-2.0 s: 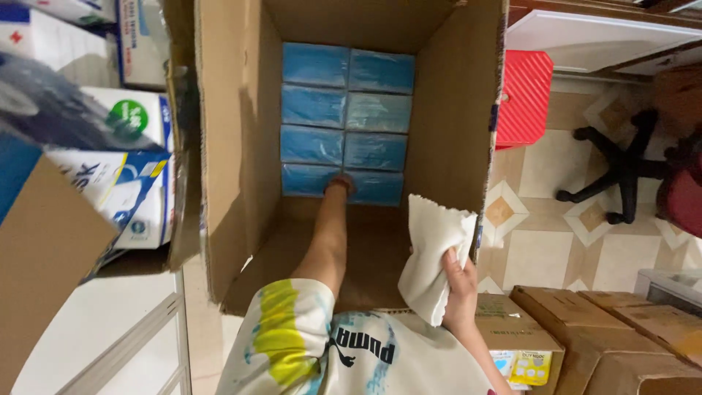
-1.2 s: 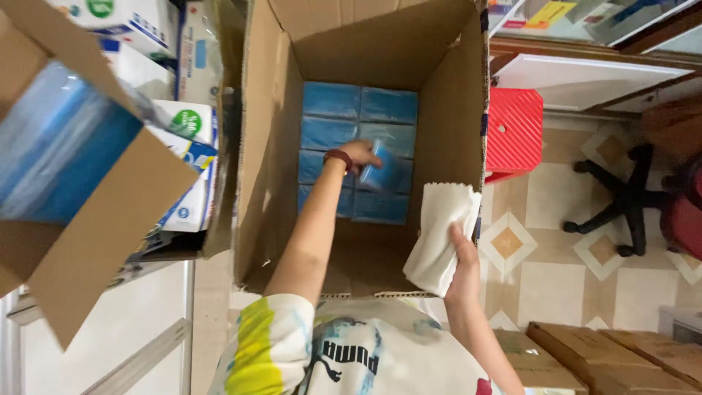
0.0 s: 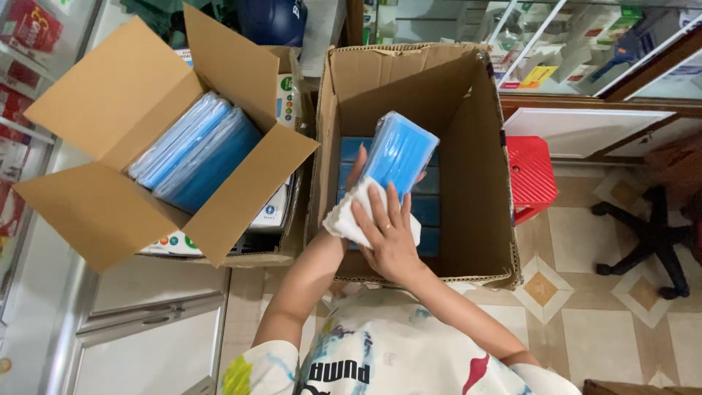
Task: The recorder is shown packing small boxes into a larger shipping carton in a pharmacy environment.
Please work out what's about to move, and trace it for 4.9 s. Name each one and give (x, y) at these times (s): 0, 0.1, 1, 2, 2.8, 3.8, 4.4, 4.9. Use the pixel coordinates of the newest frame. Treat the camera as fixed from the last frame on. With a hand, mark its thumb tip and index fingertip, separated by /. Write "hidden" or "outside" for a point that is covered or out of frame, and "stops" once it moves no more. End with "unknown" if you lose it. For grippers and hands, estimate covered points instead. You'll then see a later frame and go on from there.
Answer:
white cloth: (360, 214) (360, 200) (411, 207) (403, 177) (404, 130) (445, 210) (423, 201) (424, 205)
blue face mask pack: (395, 165) (394, 159) (400, 172) (389, 142) (391, 168) (393, 179) (146, 138) (185, 138)
left hand: (358, 146)/(407, 147) (357, 146)/(407, 145) (385, 152)/(388, 121) (376, 152)/(393, 139) (379, 161)/(394, 141) (374, 192)/(372, 158) (164, 127)/(139, 112) (198, 128)/(180, 105)
right hand: (361, 243)/(354, 204) (361, 228)/(358, 187) (393, 205)/(404, 175) (388, 206)/(388, 171) (407, 167)/(406, 129) (443, 197)/(445, 180) (429, 198)/(428, 185) (427, 199)/(426, 187)

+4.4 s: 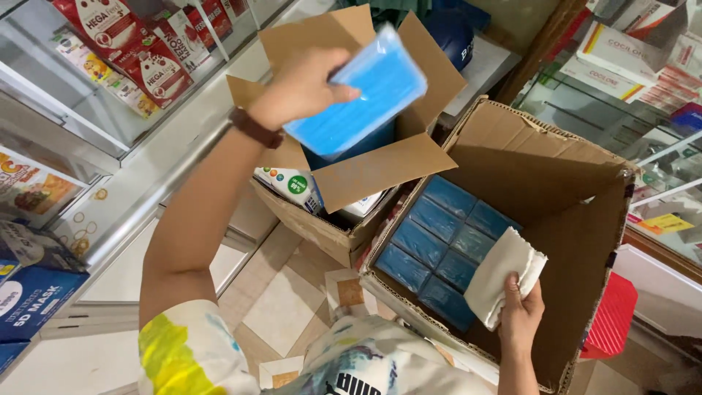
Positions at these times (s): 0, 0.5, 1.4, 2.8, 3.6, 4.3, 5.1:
white cloth: (502, 276) (502, 280) (509, 279) (582, 351) (568, 338) (533, 230) (537, 212)
blue face mask pack: (356, 97) (359, 111) (353, 120) hidden hidden hidden hidden
blue face mask pack: (401, 267) (401, 267) (401, 267) (401, 276) (461, 241) (503, 233) (484, 233)
left hand: (357, 95)/(346, 75) (363, 109)/(362, 85) (391, 125)/(387, 95) (426, 254)/(416, 256) (467, 236)/(467, 236) (506, 213)/(530, 219) (488, 207)/(513, 211)
right hand: (511, 277)/(514, 265) (510, 277)/(512, 266) (521, 278)/(523, 266) (582, 360)/(590, 357) (571, 349)/(574, 345) (496, 251)/(540, 230) (507, 234)/(540, 207)

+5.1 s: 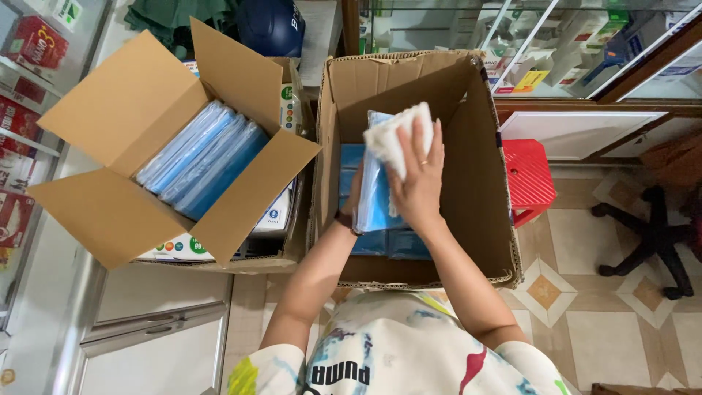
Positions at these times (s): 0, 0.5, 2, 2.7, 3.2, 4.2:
white cloth: (397, 137) (440, 168) (409, 158) (452, 165) (434, 194) (427, 198)
blue face mask pack: (381, 176) (407, 175) (390, 168) (399, 160) (238, 87) (227, 146)
left hand: (367, 153)/(392, 143) (408, 165)/(381, 123) (385, 165)/(386, 125) (389, 173)/(380, 141) (214, 204)/(167, 164) (207, 152)/(210, 143)
right hand: (388, 170)/(395, 132) (420, 175)/(419, 154) (399, 154)/(411, 125) (455, 164)/(453, 148) (446, 187)/(431, 160) (434, 185)/(421, 168)

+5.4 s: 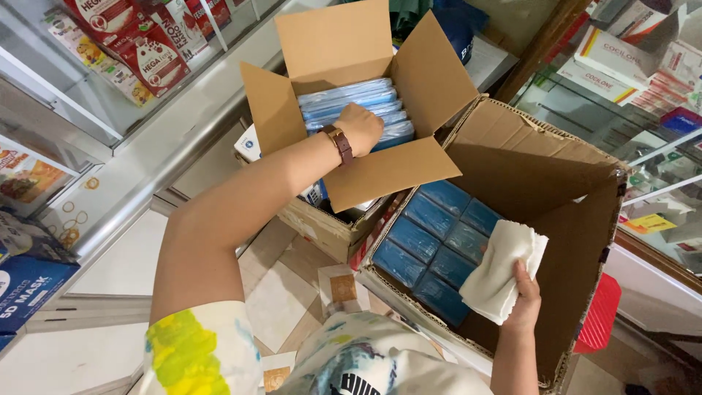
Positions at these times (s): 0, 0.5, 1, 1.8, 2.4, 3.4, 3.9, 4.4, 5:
white cloth: (503, 270) (509, 275) (546, 309) (562, 321) (555, 321) (494, 261) (516, 194) (473, 208) (491, 265)
blue face mask pack: (452, 267) (452, 267) (452, 267) (455, 272) (458, 269) (478, 227) (465, 228) (477, 201) (491, 198)
left hand: (360, 142)/(369, 132) (369, 83)/(366, 58) (454, 258)/(455, 244) (433, 273)/(429, 267) (458, 266)/(450, 260) (486, 212)/(506, 217) (477, 198)/(508, 211) (476, 183)/(511, 195) (472, 184)/(479, 175)
right hand: (519, 262)/(507, 241) (528, 267)/(513, 244) (553, 307)/(551, 287) (574, 318)/(557, 305) (568, 319)/(551, 305) (491, 257)/(504, 241) (488, 212)/(521, 191) (446, 233)/(478, 201) (492, 257)/(492, 241)

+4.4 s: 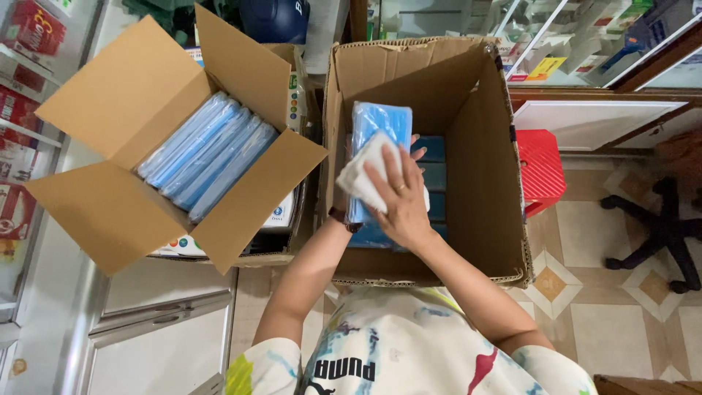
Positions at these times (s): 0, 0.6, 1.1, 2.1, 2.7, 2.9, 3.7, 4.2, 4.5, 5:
white cloth: (371, 170) (422, 201) (454, 184) (399, 184) (445, 212) (441, 191) (431, 191) stops
blue face mask pack: (378, 154) (389, 142) (371, 140) (380, 139) (398, 173) (208, 103) (214, 145) (243, 159) (239, 157) (250, 167)
left hand: (364, 142)/(401, 131) (360, 146)/(367, 128) (355, 148)/(369, 125) (364, 151)/(387, 141) (368, 229)/(364, 173) (208, 197)/(208, 162) (225, 160)/(204, 121) (238, 168)/(238, 134) (241, 165)/(235, 132) (238, 170)/(245, 156)
right hand: (365, 203)/(368, 164) (416, 196)/(413, 179) (451, 188)/(457, 170) (405, 209)/(374, 185) (446, 186)/(446, 165) (444, 182)/(441, 169) (434, 181)/(431, 169) stops

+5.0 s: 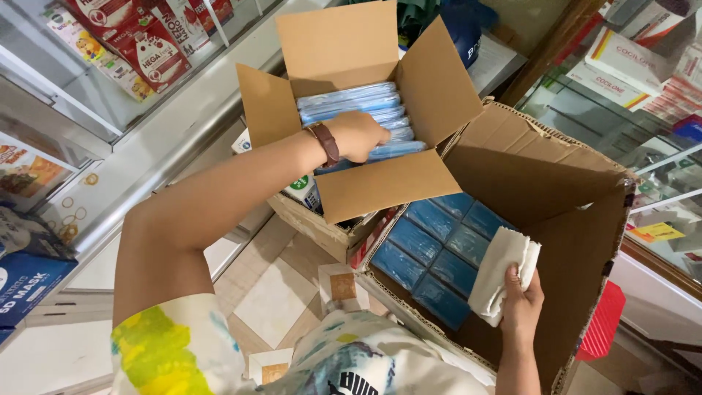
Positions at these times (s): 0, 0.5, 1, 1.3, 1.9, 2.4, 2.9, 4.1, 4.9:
white cloth: (502, 274) (501, 274) (508, 279) (540, 305) (553, 341) (535, 347) (534, 345) (518, 268) (501, 217)
pale blue face mask pack: (467, 245) (467, 245) (467, 245) (467, 245) (467, 245) (467, 245) (470, 249) (500, 251) (474, 230)
left hand: (363, 152)/(375, 144) (359, 159)/(414, 153) (358, 146)/(401, 136) (423, 195)/(475, 175) (462, 247)/(463, 247) (452, 258)/(442, 246) (452, 236)/(444, 242) (522, 235)/(542, 220) (465, 189)/(501, 204)
right hand: (513, 268)/(513, 257) (510, 267)/(510, 258) (520, 274)/(520, 262) (549, 304)/(555, 292) (555, 346)/(565, 336) (550, 356)/(542, 348) (551, 352)/(542, 344) (518, 258)/(533, 240) (483, 225)/(509, 202)

